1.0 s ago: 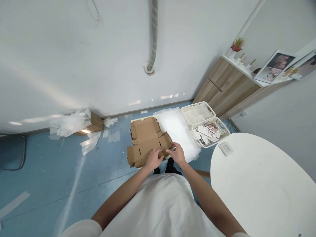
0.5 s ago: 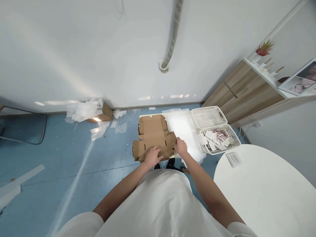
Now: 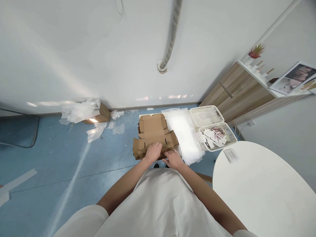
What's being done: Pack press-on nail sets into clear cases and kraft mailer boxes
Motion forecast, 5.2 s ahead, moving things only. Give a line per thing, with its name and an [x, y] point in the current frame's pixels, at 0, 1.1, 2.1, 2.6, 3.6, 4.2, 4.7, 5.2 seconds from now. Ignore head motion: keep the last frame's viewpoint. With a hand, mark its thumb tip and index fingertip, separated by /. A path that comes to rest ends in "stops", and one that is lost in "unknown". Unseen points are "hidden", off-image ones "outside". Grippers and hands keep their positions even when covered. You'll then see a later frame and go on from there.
kraft cardboard mailer box blank: [155, 136] [216, 148] [261, 218] [260, 217] [261, 218] [255, 213] stops
left hand: [161, 148]/[162, 150] [200, 162]/[199, 149] [231, 199]/[233, 189] [234, 222]/[241, 216] [236, 215]/[255, 210] [229, 200]/[228, 181] [238, 207]/[235, 199] [242, 206]/[235, 196]
right hand: [164, 160]/[164, 156] [233, 176]/[231, 168] outside outside/[279, 235] outside/[275, 231] outside/[265, 226] [245, 235]/[260, 222] [241, 233]/[260, 221]

